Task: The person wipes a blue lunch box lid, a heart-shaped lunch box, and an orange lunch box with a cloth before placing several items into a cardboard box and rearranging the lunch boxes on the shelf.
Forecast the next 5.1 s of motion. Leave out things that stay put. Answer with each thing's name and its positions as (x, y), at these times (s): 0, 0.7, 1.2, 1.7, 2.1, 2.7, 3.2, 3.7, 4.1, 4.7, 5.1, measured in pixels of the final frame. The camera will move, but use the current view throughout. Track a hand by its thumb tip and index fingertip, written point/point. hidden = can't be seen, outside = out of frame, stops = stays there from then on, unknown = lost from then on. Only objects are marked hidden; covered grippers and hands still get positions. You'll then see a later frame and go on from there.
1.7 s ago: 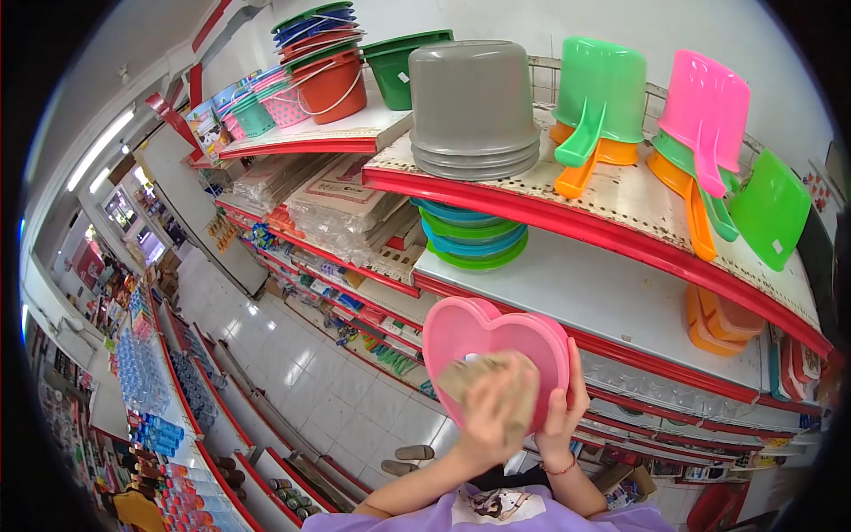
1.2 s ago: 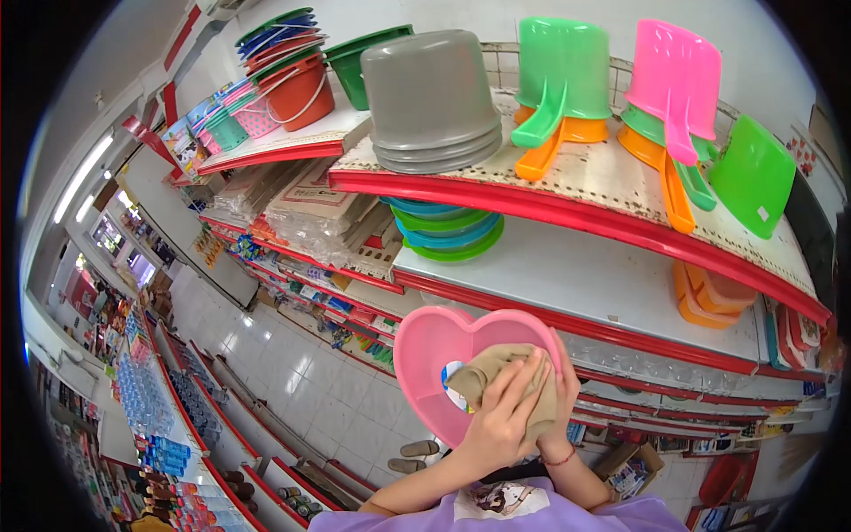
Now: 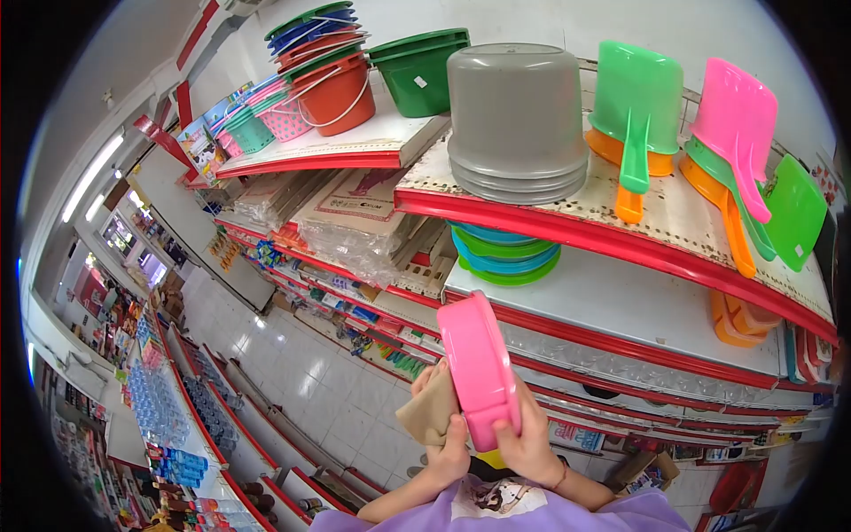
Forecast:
pink heart-shaped lunch box: (479, 370) (458, 363) (455, 394) (457, 371) (417, 383) (405, 321) (370, 340) (376, 337) (423, 332) (405, 352) (359, 379)
beige cloth: (431, 408) (432, 376) (389, 341) (352, 347) (325, 360) (354, 400) (336, 387) (355, 378) (360, 398) (321, 355) (324, 359)
left hand: (459, 415)/(444, 377) (461, 410)/(462, 383) (392, 356)/(399, 332) (352, 356)/(357, 336) (344, 365)/(338, 349) (363, 409)/(338, 382) (365, 418)/(343, 381) (385, 412)/(374, 371) (395, 430)/(387, 409) (304, 359)/(330, 337) (344, 364)/(370, 350)
right hand: (487, 421)/(499, 368) (486, 401)/(485, 376) (494, 409)/(486, 385) (525, 390)/(515, 361) (489, 388)/(476, 360) (480, 366)/(468, 334) (431, 388)/(446, 361) (425, 384)/(433, 356) (494, 366)/(471, 342) (445, 395)/(442, 361) (362, 381)/(395, 335)

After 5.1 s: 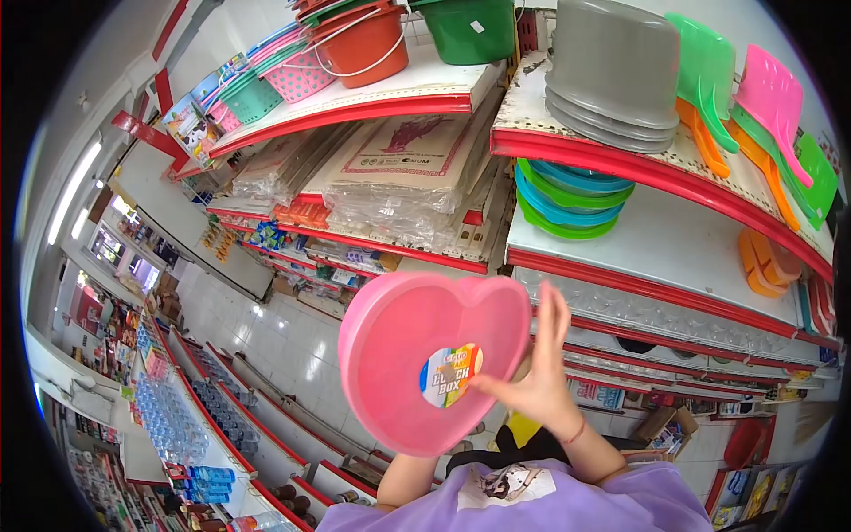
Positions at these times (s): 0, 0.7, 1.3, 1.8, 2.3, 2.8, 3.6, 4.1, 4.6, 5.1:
pink heart-shaped lunch box: (433, 359) (534, 346) (672, 304) (699, 275) (662, 238) (672, 234) stops
beige cloth: (412, 342) (438, 350) (615, 385) (575, 333) (519, 320) (567, 318) (699, 326) (706, 328) (670, 332) (690, 335)
orange square lunch box with clear lid: (774, 257) (774, 257) (774, 257) (774, 257) (774, 257) (774, 257) (774, 257) (774, 257) (782, 276) (782, 279)
left hand: (428, 345)/(445, 323) (443, 384)/(428, 329) (621, 420)/(642, 388) (562, 321)/(555, 320) (503, 314)/(499, 305) (557, 313)/(549, 303) (705, 311)/(709, 304) (713, 353)/(705, 286) (670, 325)/(662, 318) (687, 323)/(687, 319)
right hand: (483, 360)/(520, 298) (611, 320)/(592, 306) (693, 339)/(672, 327) (734, 281)/(726, 271) (695, 215)/(696, 205) (697, 220)/(701, 207) (704, 350)/(699, 322) (705, 322)/(698, 310) (774, 281)/(794, 271) (778, 291)/(790, 283)

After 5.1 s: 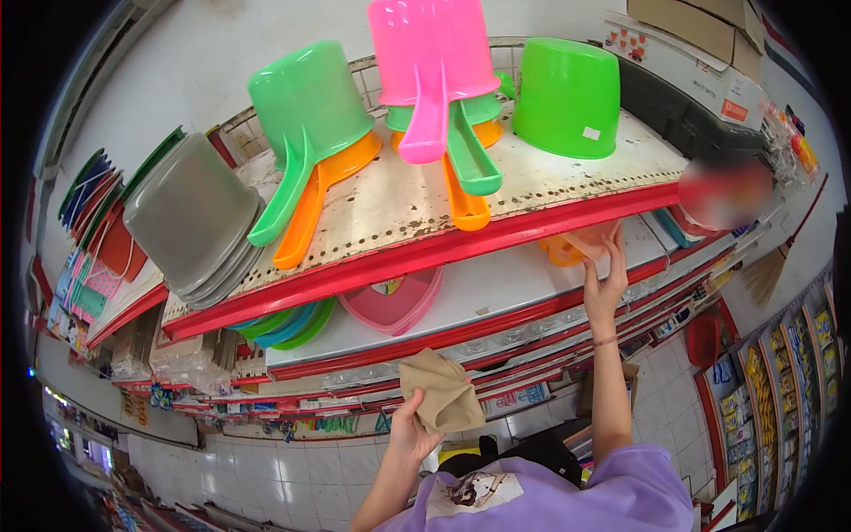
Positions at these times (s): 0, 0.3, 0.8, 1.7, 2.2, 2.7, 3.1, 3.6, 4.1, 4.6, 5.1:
beige cloth: (441, 391) (429, 387) (372, 400) (350, 449) (337, 478) (289, 464) (333, 496) (309, 475) (298, 438) (366, 479) (353, 433)
orange square lunch box with clear lid: (588, 241) (534, 298) (460, 365) (357, 420) (338, 411) (376, 386) (362, 379) (328, 437) (350, 452) (382, 441) (473, 454)
left hand: (417, 390)/(441, 370) (392, 381)/(428, 359) (407, 411)/(387, 375) (375, 461)/(344, 420) (356, 487)/(326, 453) (325, 476)/(296, 444) (357, 512)/(346, 492) (332, 482)/(293, 445) (323, 451)/(292, 412) (374, 497)/(371, 463) (322, 460)/(379, 410)
right hand: (588, 259)/(602, 239) (570, 344)/(578, 337) (521, 415)/(538, 376) (379, 438)/(394, 391) (346, 458)/(367, 400) (402, 455)/(400, 402) (403, 443)/(383, 396) (321, 482)/(352, 423) (338, 474)/(365, 430) (384, 499)/(397, 457) (518, 507)/(521, 441)

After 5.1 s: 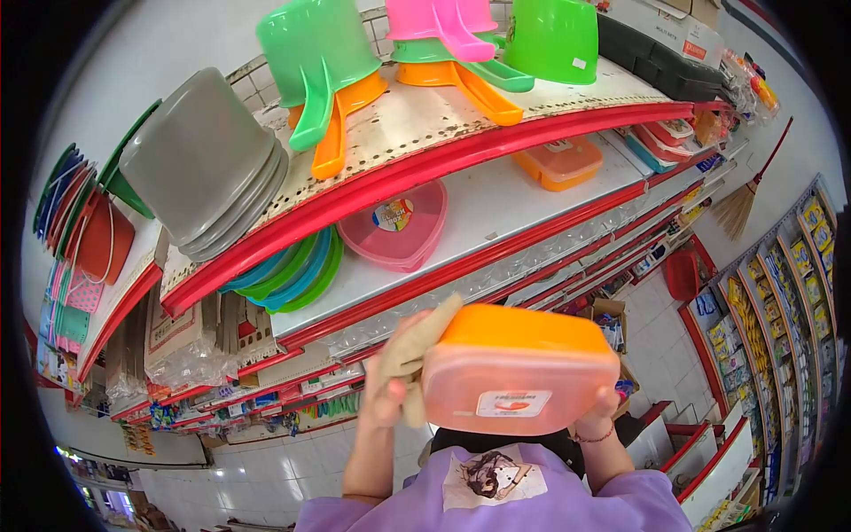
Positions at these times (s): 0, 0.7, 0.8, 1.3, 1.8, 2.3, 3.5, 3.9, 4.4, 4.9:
beige cloth: (418, 348) (506, 350) (506, 332) (599, 353) (481, 311) (565, 286) (529, 296) (558, 363) (556, 374) (457, 336)
orange square lunch box with clear lid: (519, 370) (574, 285) (565, 275) (605, 278) (598, 299) (605, 284) (563, 335) (581, 296) (594, 291) (534, 350)
left hand: (395, 383)/(434, 323) (556, 362)/(500, 309) (560, 344)/(500, 289) (606, 371)/(639, 352) (505, 320)/(477, 286) (593, 318)/(583, 265) (558, 332)/(557, 277) (562, 390)/(582, 348) (564, 396)/(576, 356) (434, 355)/(462, 329)
right hand: (595, 392)/(570, 336) (635, 314)/(610, 288) (624, 306)/(624, 283) (677, 303)/(638, 281) (687, 293)/(656, 277) (665, 344)/(636, 299) (628, 312)/(593, 307) (656, 294)/(625, 277) (674, 307)/(644, 281) (588, 423)/(575, 409)

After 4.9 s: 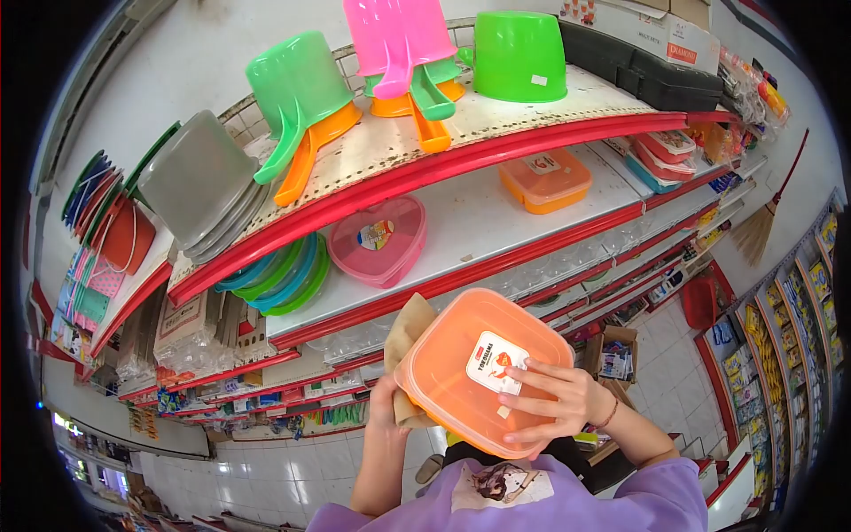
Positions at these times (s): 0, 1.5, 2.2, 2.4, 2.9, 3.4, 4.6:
beige cloth: (407, 348) (357, 396) (372, 401) (380, 403) (397, 389) (408, 345) (397, 344)
orange square lunch box with clear lid: (484, 371) (372, 230) (370, 242) stops
orange square lunch box with clear lid: (545, 178) (545, 178) (545, 178) (545, 178) (543, 184) (509, 326) (444, 321)
left hand: (380, 363)/(416, 344) (340, 393)/(344, 378) (357, 397)/(363, 385) (361, 399)/(370, 386) (371, 382)/(386, 368) (419, 356)/(405, 331) (447, 381)/(422, 330)
right hand: (522, 451)/(501, 434) (399, 185)/(407, 188) (384, 201)/(393, 195) (439, 173)/(449, 161) (570, 176)/(589, 185) (557, 306)/(562, 270) (514, 342)/(528, 275)

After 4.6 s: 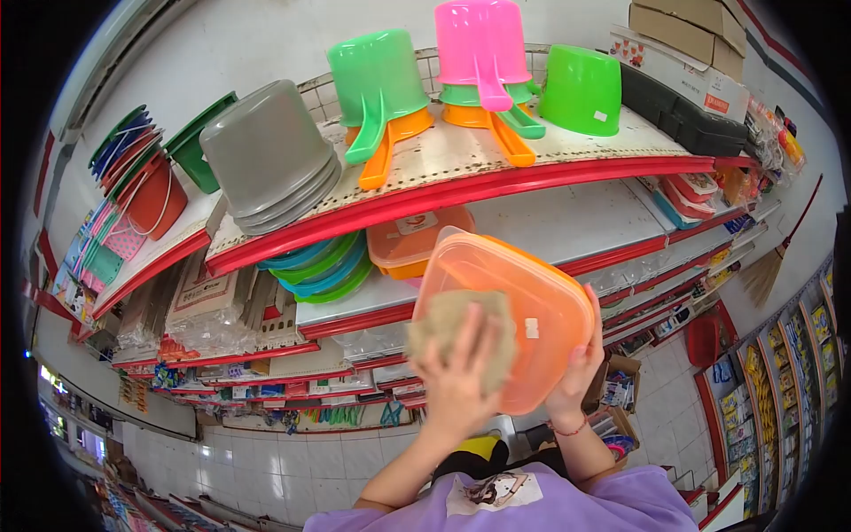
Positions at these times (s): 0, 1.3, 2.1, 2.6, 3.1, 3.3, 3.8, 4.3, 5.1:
beige cloth: (463, 338) (326, 329) (369, 385) (340, 350) (387, 363) (420, 407) (482, 388) (437, 322) (529, 345)
orange square lunch box with clear lid: (507, 321) (395, 359) (401, 377) (437, 367) (480, 337) (496, 341) (501, 331) (531, 345) (560, 354)
left hand: (504, 377)/(492, 325) (373, 360)/(336, 310) (380, 418)/(375, 370) (317, 359)/(357, 338) (417, 413)/(410, 360) (494, 445)/(468, 380) (485, 399)/(508, 400) (460, 350)/(434, 307) (546, 377)/(544, 328)
right hand: (585, 337)/(589, 284) (431, 380)/(461, 320) (430, 410)/(428, 357) (505, 367)/(486, 325) (557, 336)/(522, 311) (552, 338)/(514, 312) (578, 330)/(540, 314) (614, 356)/(579, 336) (607, 375)/(577, 355)

